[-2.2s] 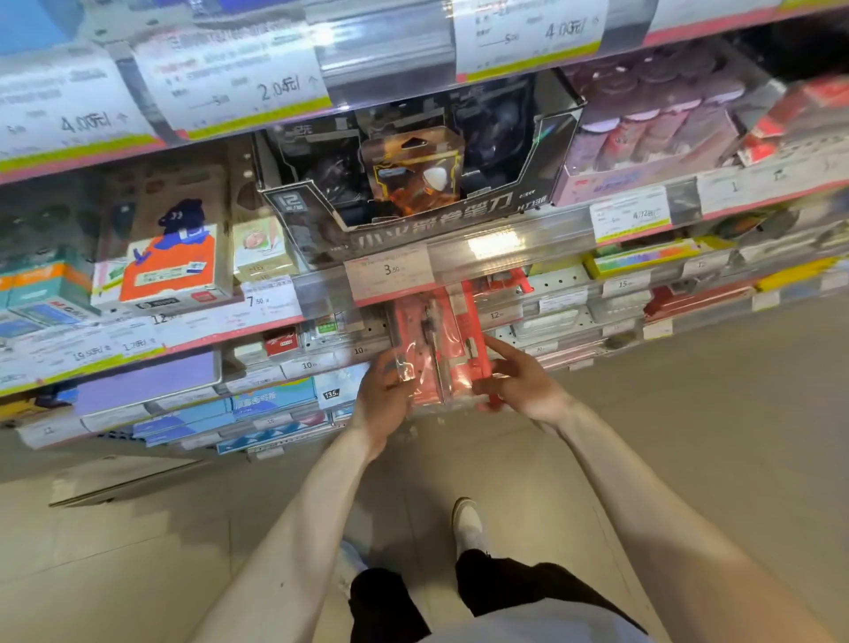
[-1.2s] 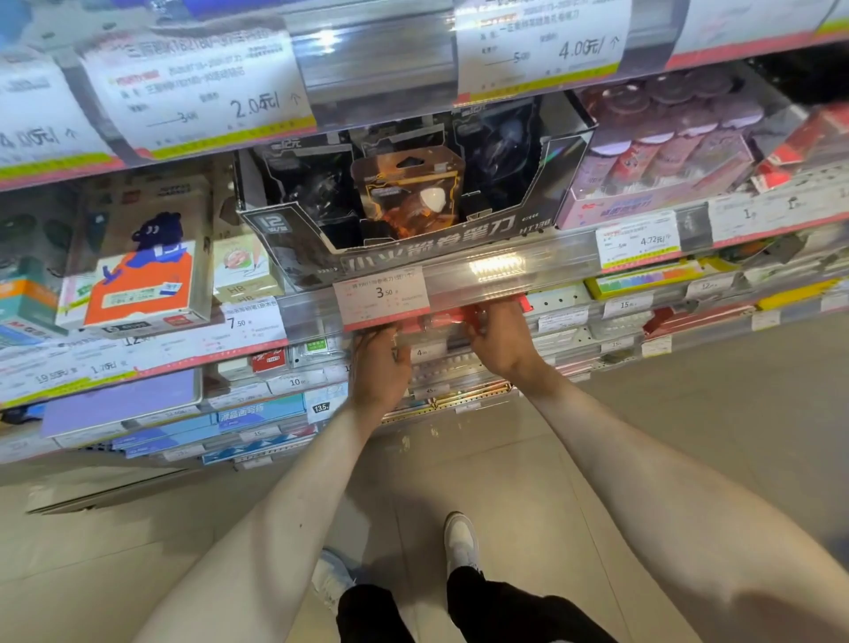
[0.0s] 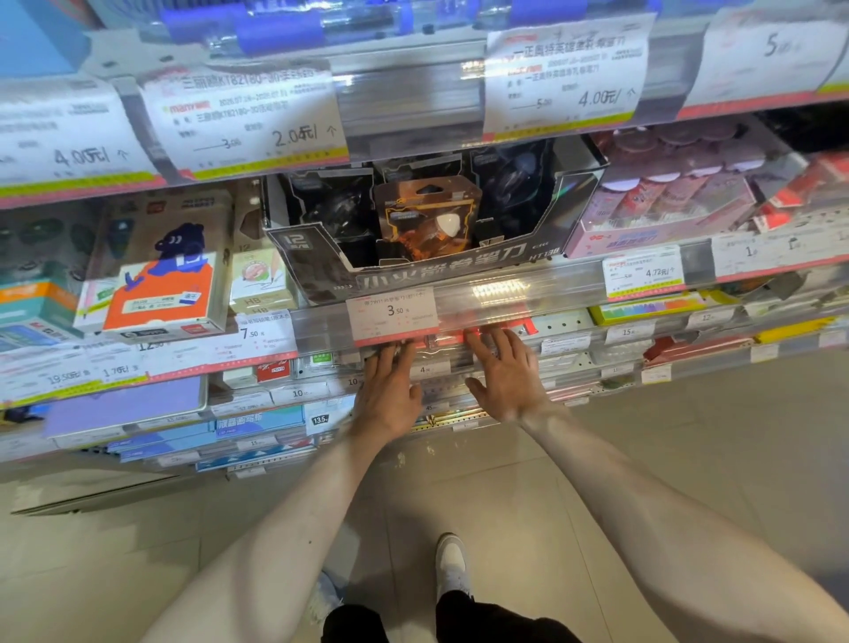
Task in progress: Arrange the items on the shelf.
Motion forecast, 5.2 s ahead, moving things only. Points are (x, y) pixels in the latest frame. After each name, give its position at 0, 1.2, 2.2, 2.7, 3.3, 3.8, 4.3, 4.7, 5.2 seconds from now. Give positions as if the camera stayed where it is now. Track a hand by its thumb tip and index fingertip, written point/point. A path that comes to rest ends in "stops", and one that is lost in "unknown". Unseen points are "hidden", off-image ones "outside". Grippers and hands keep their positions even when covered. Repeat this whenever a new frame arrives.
orange box with blue cartoon figure: (170, 265) (170, 265) (165, 277) (124, 283) outside outside outside outside outside
left hand: (417, 383)/(411, 333) (261, 422)/(272, 409) (104, 310)/(126, 301) (62, 322)/(68, 296) outside outside outside outside outside
right hand: (463, 374)/(471, 327) (371, 414)/(362, 406) (171, 299)/(200, 292) (145, 310)/(169, 292) outside outside outside outside outside

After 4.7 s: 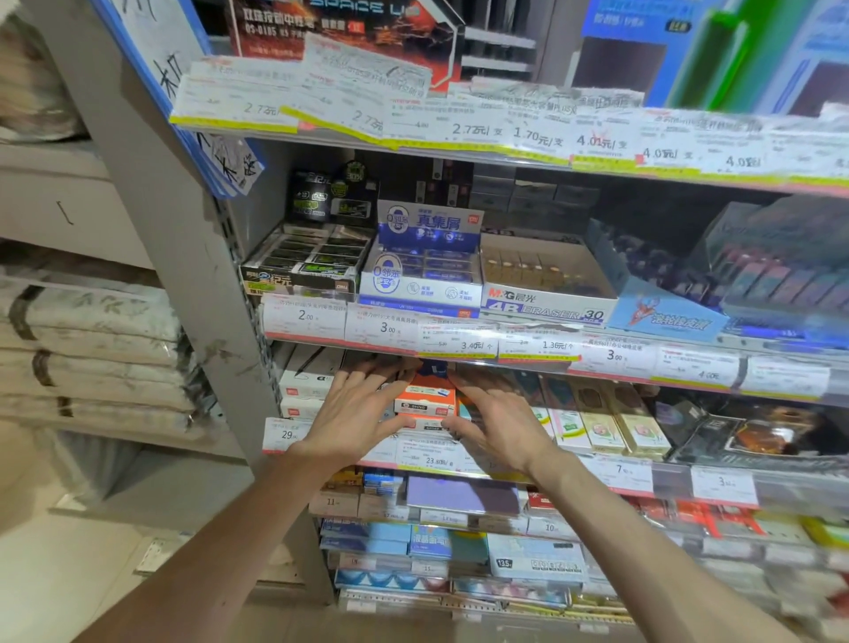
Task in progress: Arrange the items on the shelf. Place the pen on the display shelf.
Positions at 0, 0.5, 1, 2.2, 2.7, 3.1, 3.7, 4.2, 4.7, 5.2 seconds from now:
left hand: (415, 415)/(408, 376) (415, 412)/(410, 376) (401, 415)/(382, 383) (401, 411)/(395, 381) (477, 506)/(479, 480) (658, 498)/(668, 470) (832, 364)/(826, 345) outside outside outside
right hand: (445, 417)/(453, 377) (446, 422)/(455, 380) (443, 418)/(458, 378) (461, 425)/(482, 395) (558, 512)/(558, 484) (723, 497)/(701, 470) outside outside outside outside

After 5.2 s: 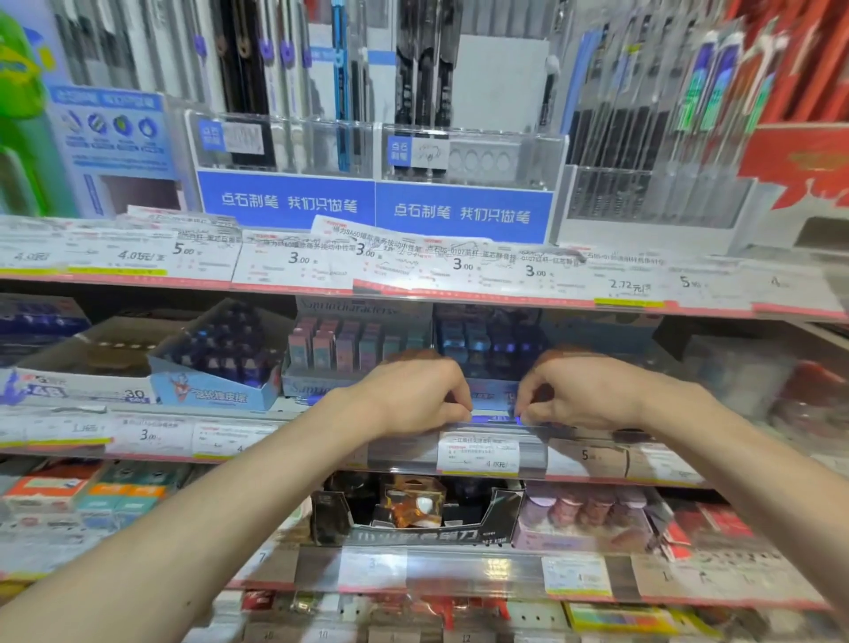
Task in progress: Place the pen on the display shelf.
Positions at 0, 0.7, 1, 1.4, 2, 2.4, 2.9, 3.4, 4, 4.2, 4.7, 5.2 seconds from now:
blue gel pen: (494, 419) (473, 391) (426, 396) (393, 365) (478, 111) (511, 7) (485, 23) (472, 87) (473, 89) (473, 91) stops
left hand: (473, 412)/(469, 412) (457, 392)/(462, 378) (399, 393)/(405, 386) (343, 372)/(359, 363) (414, 176)/(415, 174) (419, 154)/(430, 111) (405, 160)/(421, 122) (408, 159)/(424, 121) (402, 166)/(424, 119) (403, 170)/(425, 118) (358, 243)/(368, 208) (294, 456)/(301, 425)
right hand: (523, 413)/(521, 414) (506, 382)/(499, 380) (459, 392)/(454, 385) (438, 359)/(422, 353) (483, 68)/(514, 27) outside outside (458, 16)/outside (471, 40)/(479, 8) (474, 40)/(480, 23) (433, 194)/(452, 149) (425, 469)/(433, 434)

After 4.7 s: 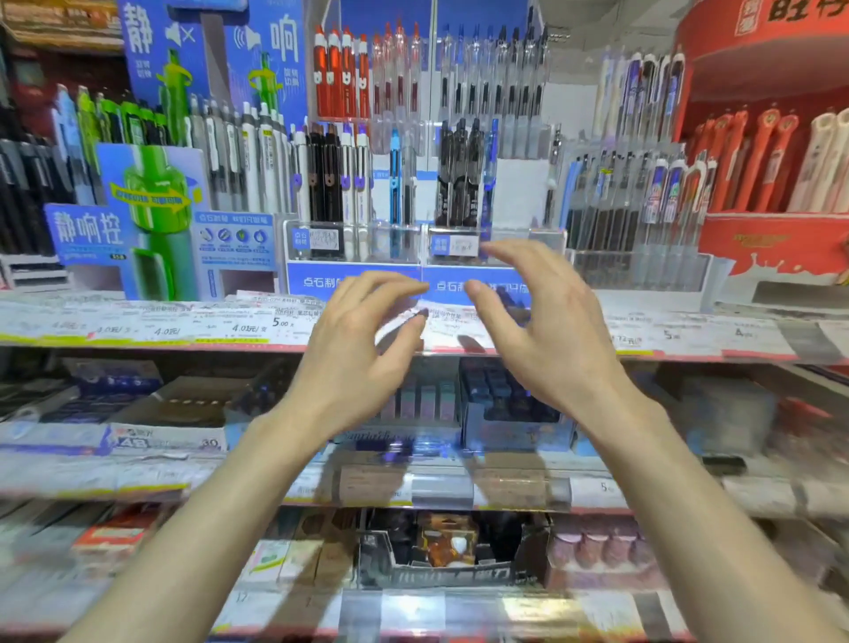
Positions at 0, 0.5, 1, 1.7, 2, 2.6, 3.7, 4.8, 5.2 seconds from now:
blue gel pen: (425, 458) (425, 458) (425, 458) (423, 457) (428, 456) (428, 436) (517, 209) (502, 196) (502, 196)
left hand: (418, 317)/(423, 290) (356, 494)/(360, 467) (377, 450)/(380, 453) (403, 461)/(392, 461) (402, 452)/(401, 449) (396, 452)/(394, 448) (483, 255)/(471, 250) (466, 248)/(466, 222) (469, 248)/(467, 222)
right hand: (475, 283)/(485, 249) (468, 502)/(471, 471) (481, 447)/(481, 447) (471, 447)/(476, 463) (462, 451)/(462, 457) (457, 435)/(456, 423) (540, 188)/(547, 170) (507, 154)/(520, 125) (507, 166)/(516, 135)

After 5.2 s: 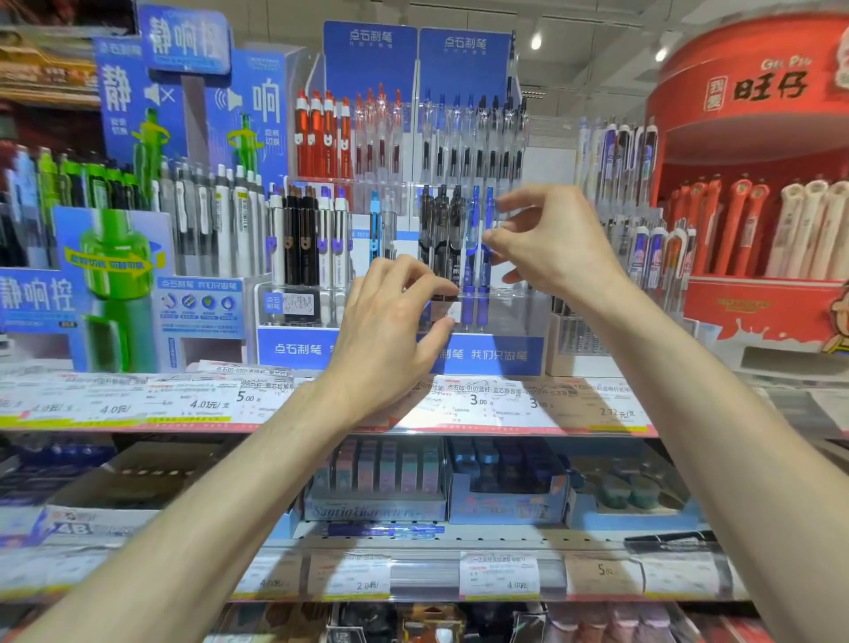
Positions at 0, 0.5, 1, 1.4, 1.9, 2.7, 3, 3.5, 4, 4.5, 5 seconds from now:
blue gel pen: (385, 530) (385, 530) (385, 530) (385, 530) (385, 530) (389, 533) (390, 532) (394, 518) (425, 492) (512, 312) (533, 266)
left hand: (452, 314)/(450, 286) (443, 317)/(447, 288) (337, 442)/(341, 416) (303, 544)/(309, 518) (337, 517)/(340, 497) (366, 527)/(362, 522) (366, 531)/(357, 528) (364, 523)/(363, 505) (386, 507)/(391, 491) (478, 351)/(474, 351) (470, 324)/(471, 285)
right hand: (490, 230)/(498, 199) (490, 238)/(509, 206) (504, 437)/(503, 411) (490, 533)/(487, 515) (460, 522)/(457, 524) (423, 527)/(435, 524) (424, 525)/(436, 528) (423, 518)/(436, 507) (474, 485)/(474, 489) (540, 292)/(539, 277) (562, 211)/(570, 194)

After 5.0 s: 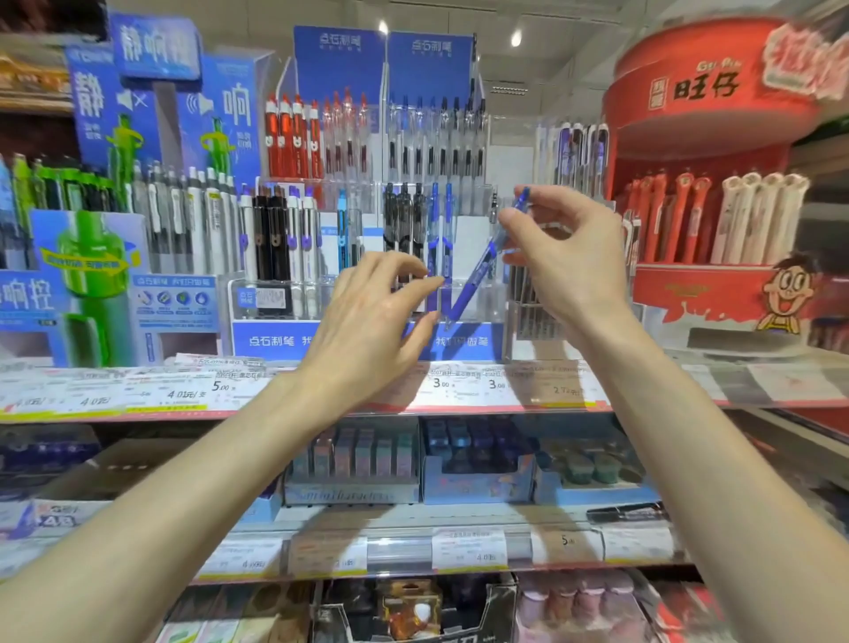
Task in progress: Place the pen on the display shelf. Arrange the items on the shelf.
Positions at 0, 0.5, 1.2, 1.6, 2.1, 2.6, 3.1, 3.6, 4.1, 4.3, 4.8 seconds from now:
blue gel pen: (488, 257) (494, 202) (476, 210) (464, 247) (465, 246) (468, 268) stops
black marker pen: (627, 513) (627, 513) (627, 513) (627, 513) (627, 513) (627, 513) (627, 513) (627, 513) (627, 513) (649, 513) (639, 510)
left hand: (430, 312)/(432, 276) (422, 315)/(432, 280) (418, 315)/(430, 280) (419, 316)/(431, 279) (418, 317)/(432, 278) (421, 324)/(427, 288) (366, 502)/(371, 460) outside/(401, 597) (607, 546)/(600, 516) (623, 510)/(607, 489) (624, 511)/(611, 502)
right hand: (509, 205)/(517, 189) (505, 140)/(516, 122) (476, 154)/(489, 136) (455, 200)/(469, 186) (466, 220)/(475, 182) (456, 279)/(473, 240) (464, 494)/(481, 450) outside/(527, 598) (709, 546)/(702, 517) (718, 506)/(706, 491) (686, 511)/(671, 504)

